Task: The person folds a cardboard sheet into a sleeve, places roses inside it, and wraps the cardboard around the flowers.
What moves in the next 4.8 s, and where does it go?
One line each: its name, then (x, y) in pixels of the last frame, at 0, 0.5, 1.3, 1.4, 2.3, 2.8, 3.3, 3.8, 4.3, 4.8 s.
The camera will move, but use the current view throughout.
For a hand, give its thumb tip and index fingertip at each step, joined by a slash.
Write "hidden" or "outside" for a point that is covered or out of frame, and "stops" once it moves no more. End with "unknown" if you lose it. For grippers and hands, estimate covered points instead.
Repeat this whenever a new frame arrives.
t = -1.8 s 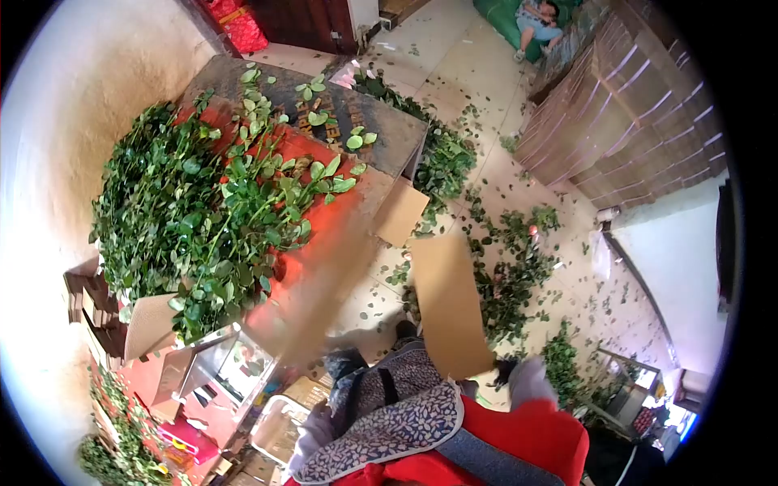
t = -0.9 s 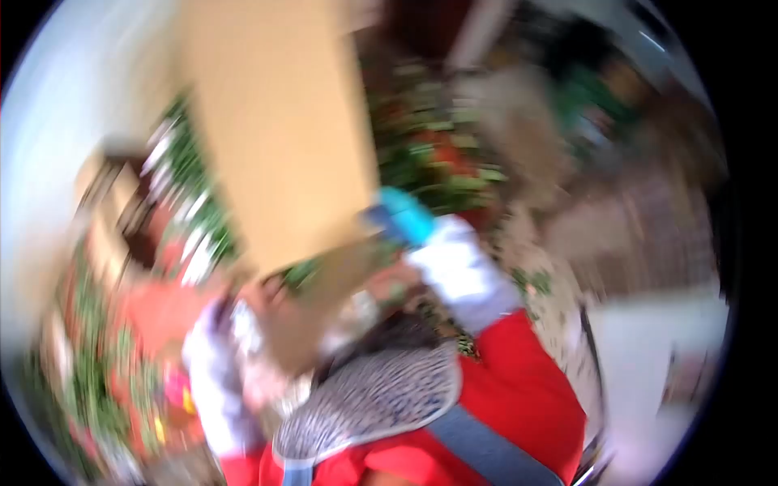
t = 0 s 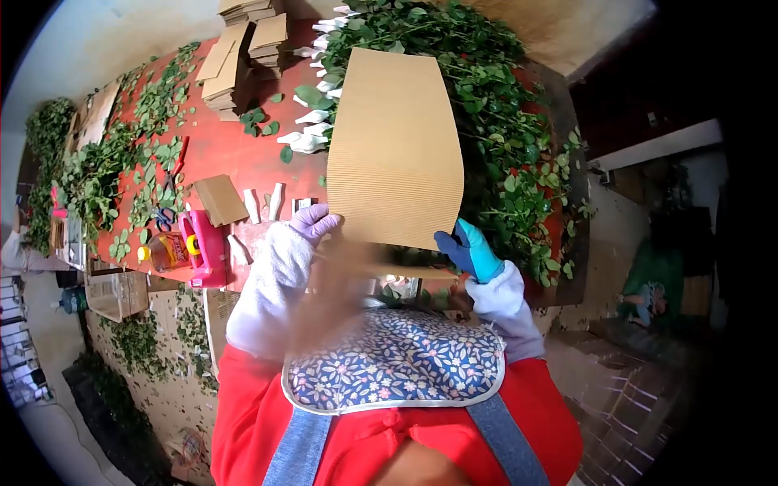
large corrugated cardboard sheet: (395, 152) (450, 128) (448, 163) (385, 91) (394, 129) (394, 176) (393, 184) (390, 184) (391, 184) (403, 188)
small cardboard card: (220, 199) (220, 199) (220, 199) (220, 199) (220, 199) (220, 199) (220, 199) (220, 199) (241, 197) (369, 219)
left hand: (336, 219)/(342, 213) (316, 196)/(306, 148) (276, 246)/(287, 217) (284, 217)/(289, 196) (331, 225)/(337, 213) (353, 234)/(344, 224) (341, 234)/(330, 227) (228, 198)/(200, 197) (237, 203)/(214, 195) (351, 221)/(356, 219)
right hand: (439, 236)/(435, 219) (564, 198)/(556, 181) unknown

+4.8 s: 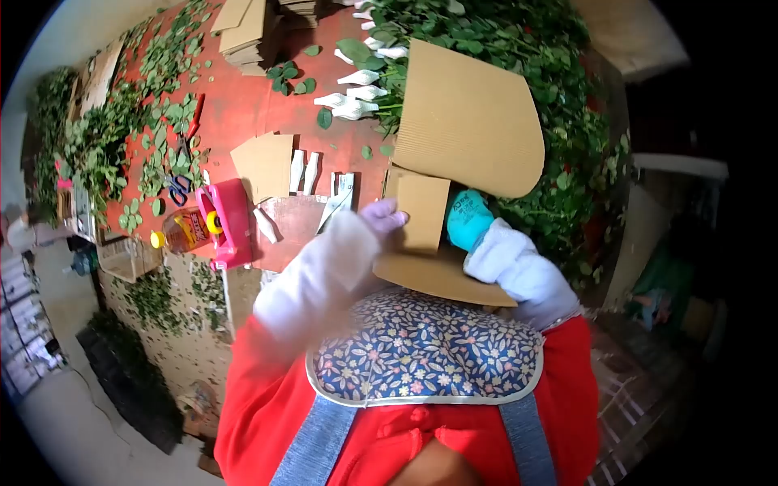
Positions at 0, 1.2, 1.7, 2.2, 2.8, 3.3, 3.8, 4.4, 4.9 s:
large corrugated cardboard sheet: (459, 176) (465, 173) (464, 151) (458, 190) (453, 184) (460, 202) (466, 204) (475, 205) (464, 203)
small cardboard card: (421, 213) (404, 193) (426, 204) (455, 219) stops
bunch of roses with netted buds: hidden hidden hidden hidden (453, 48) (445, 48) outside outside (443, 22)
left hand: (402, 217)/(407, 213) (399, 209)/(397, 195) (417, 230)/(423, 186) (418, 233)/(422, 186) (425, 210)/(423, 202) (415, 238)/(419, 202) (420, 218)/(416, 208) (401, 228)/(397, 218) (400, 223)/(397, 210)
right hand: (445, 236)/(445, 202) (418, 235)/(414, 193) (460, 229)/(463, 195) (460, 179)/(454, 164) (449, 61)/(445, 52) (461, 34)/(455, 19) outside outside (454, 27)/(454, 22)

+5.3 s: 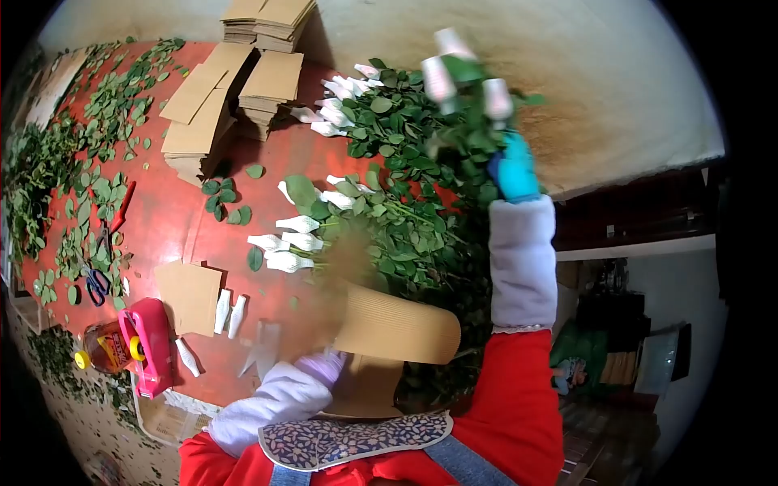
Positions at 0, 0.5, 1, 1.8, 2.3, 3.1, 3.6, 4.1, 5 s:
bunch of roses with netted buds: (472, 115) (388, 185) (400, 181) (492, 149) (460, 171) (642, 277) (429, 210) (465, 160) (565, 192)
left hand: (320, 362)/(316, 348) (320, 363)/(317, 347) (324, 347)/(323, 329) (318, 359)/(319, 338) (317, 354)/(324, 329) (357, 170)/(356, 147) (324, 189)/(329, 168) (313, 209)/(316, 191) (302, 382)/(309, 377)
right hand: (488, 146)/(488, 130) (394, 199)/(392, 186) (411, 187)/(408, 179) (516, 168)/(521, 155) (489, 184)/(496, 171) (615, 258)/(620, 238) (454, 213)/(445, 206) (473, 192)/(467, 183) (548, 229)/(548, 220)

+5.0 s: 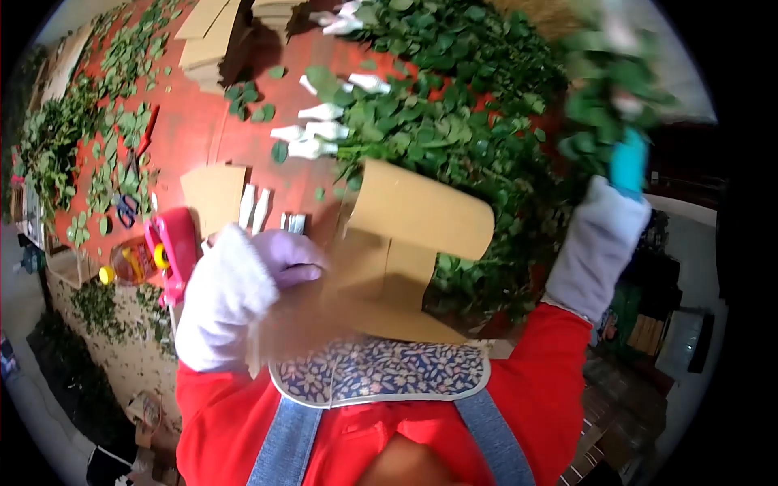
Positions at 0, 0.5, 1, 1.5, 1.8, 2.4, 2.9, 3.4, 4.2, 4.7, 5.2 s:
bunch of roses with netted buds: (610, 91) (579, 260) (461, 295) (417, 287) (406, 275) (416, 287) (403, 276) (419, 281) (396, 272) (421, 284) (423, 283)
left hand: (313, 269)/(323, 264) (357, 280)/(376, 254) (358, 272)/(370, 255) (367, 249)/(371, 232) (346, 253)/(359, 233) (346, 285)/(365, 267) (355, 283)/(373, 264) (357, 270)/(371, 251) (375, 288)/(392, 270) (362, 270)/(369, 254) (364, 275)/(366, 257)
right hand: (595, 128)/(594, 119) (605, 333)/(596, 333) (508, 344)/(498, 309) (473, 285)/(451, 277) (430, 291)/(422, 291) (443, 289)/(434, 282) (436, 280)/(436, 272) (461, 283)/(460, 264) (408, 278)/(412, 238) (553, 277)/(538, 264) (526, 321)/(539, 299)

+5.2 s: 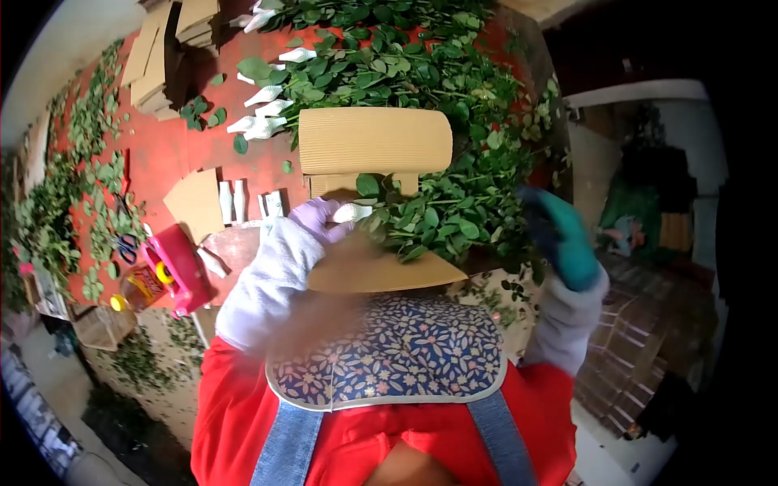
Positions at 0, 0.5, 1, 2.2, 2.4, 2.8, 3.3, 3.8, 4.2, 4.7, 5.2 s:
bunch of roses with netted buds: (413, 221) (393, 227) (376, 221) (396, 229) stops
single rose with netted bud: (323, 56) (323, 56) (323, 56) (340, 53) outside (377, 194) (355, 184) (361, 203) (363, 199) (361, 189) (367, 185)
white foam net bud sleeve: (297, 55) (297, 55) (297, 55) (301, 53) outside (333, 195) (332, 182) (348, 215) (346, 202) (347, 187) (349, 184)
left hand: (346, 228)/(345, 211) (358, 224)/(352, 201) (342, 233)/(344, 211) (350, 227)/(354, 213) (354, 229)/(356, 213) (357, 207)/(357, 186) (340, 242)/(343, 194) (355, 247)/(361, 206) (361, 246)/(359, 195) (358, 219)/(350, 195) (366, 237)/(373, 227)
right hand: (528, 216)/(530, 185) (397, 207)/(398, 207) (384, 199)/(371, 183) (377, 49)/(378, 48) (442, 0)/outside (462, 187)/(444, 174) (389, 200)/(380, 172) (368, 216)/(352, 200) (381, 208)/(376, 191) (375, 195)/(378, 181) (382, 188)/(386, 176)

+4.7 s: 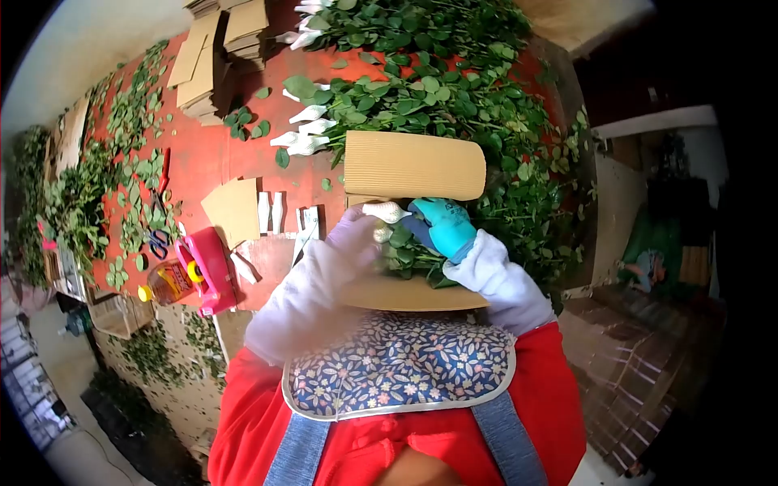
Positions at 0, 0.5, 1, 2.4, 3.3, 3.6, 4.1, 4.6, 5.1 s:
single rose with netted bud: (396, 215) (405, 211) (404, 206) (388, 211) (376, 212) stops
white foam net bud sleeve: (383, 211) (390, 208) (386, 201) (376, 214) (363, 229) (318, 214) hidden hidden hidden
left hand: (392, 244)/(386, 219) (398, 262)/(405, 252) (399, 260)/(411, 247) (366, 210)/(367, 205) (365, 210)/(361, 212) (298, 198)/(303, 202) (356, 229)/(347, 229) (362, 249)/(360, 238) (359, 248)/(354, 245)
right hand: (410, 222)/(414, 208) (417, 216)/(422, 205) (420, 216)/(428, 205) (415, 215)/(409, 200) (416, 235)/(406, 210) (405, 220)/(403, 198) (416, 233)/(409, 226) (397, 254)/(406, 236) (418, 253)/(412, 245)

